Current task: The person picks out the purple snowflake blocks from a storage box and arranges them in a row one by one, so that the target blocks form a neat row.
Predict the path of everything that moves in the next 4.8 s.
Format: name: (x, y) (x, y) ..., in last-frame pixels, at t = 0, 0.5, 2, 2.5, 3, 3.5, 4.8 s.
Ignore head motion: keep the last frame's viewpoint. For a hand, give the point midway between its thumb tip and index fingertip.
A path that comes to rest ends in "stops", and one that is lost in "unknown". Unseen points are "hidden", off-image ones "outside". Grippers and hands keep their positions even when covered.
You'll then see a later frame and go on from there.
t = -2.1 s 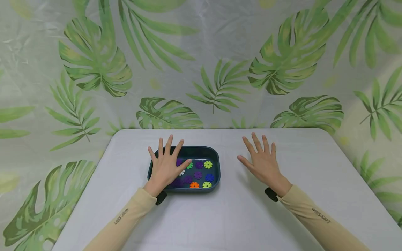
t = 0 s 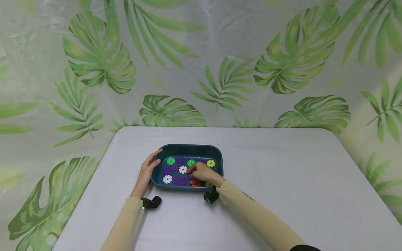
purple snowflake block: (190, 176) (190, 174) hidden (231, 167) stops
purple snowflake block: (201, 174) (201, 174) (201, 174) (201, 174) (199, 173) (205, 164) (243, 167)
right hand: (192, 174) (193, 171) (214, 155) (198, 169) (200, 170) (208, 159) (226, 150)

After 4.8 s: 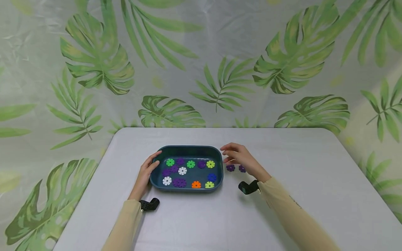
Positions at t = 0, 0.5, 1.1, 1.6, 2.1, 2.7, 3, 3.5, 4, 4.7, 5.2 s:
purple snowflake block: (201, 164) (201, 164) (201, 165) (197, 165) (227, 155) (255, 168) stops
purple snowflake block: (182, 183) (182, 183) (182, 183) (182, 183) (182, 183) (182, 183) (182, 183) (182, 183) (182, 183) (185, 179) (224, 160)
right hand: (226, 150) (202, 155) (200, 161) (199, 160) (230, 151) (258, 164) (250, 157) (204, 162) (183, 177) (189, 175) (228, 155)

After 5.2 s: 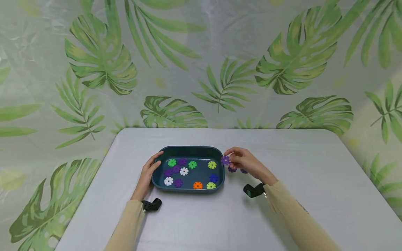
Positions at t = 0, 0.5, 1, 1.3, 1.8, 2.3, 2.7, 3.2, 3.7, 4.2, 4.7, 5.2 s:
purple snowflake block: (225, 160) (269, 168) stops
purple snowflake block: (178, 183) (178, 183) (178, 183) (178, 183) (178, 183) (178, 183) (180, 183) (195, 172) (247, 161) (284, 171) stops
right hand: (230, 156) (273, 164) (270, 162) (249, 156) (197, 167) (180, 176) (183, 179) (198, 167) (250, 157) (287, 166) (275, 159) (212, 153)

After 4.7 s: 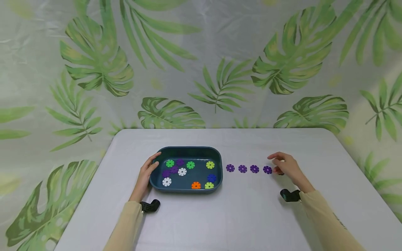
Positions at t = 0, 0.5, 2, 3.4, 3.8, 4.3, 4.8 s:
purple snowflake block: (174, 169) (174, 169) (174, 174) (283, 167) (291, 171) stops
right hand: (272, 159) (209, 154) (176, 173) (285, 162) (294, 165) (250, 150) (199, 151)

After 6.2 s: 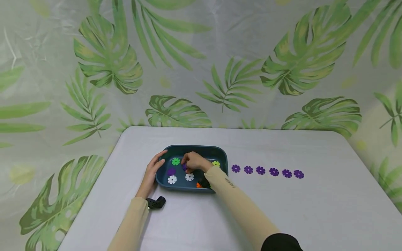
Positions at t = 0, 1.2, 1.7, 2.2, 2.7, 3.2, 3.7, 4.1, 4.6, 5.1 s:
purple snowflake block: (185, 167) (279, 161) (312, 175) stops
purple snowflake block: (171, 172) (171, 172) (171, 172) (171, 172) (171, 172) (171, 172) (173, 171) (179, 168) (219, 157) (297, 165)
right hand: (188, 165) (281, 157) (315, 172) (282, 157) (209, 155) (176, 164) (176, 168) (182, 165) (221, 153) (297, 161)

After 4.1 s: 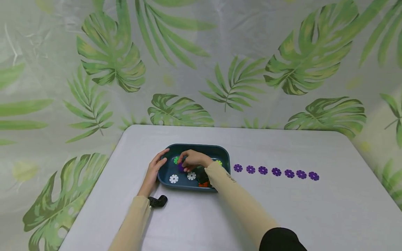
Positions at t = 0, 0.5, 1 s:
purple snowflake block: (181, 167) (221, 156) (300, 165)
right hand: (184, 164) (223, 152) (300, 162)

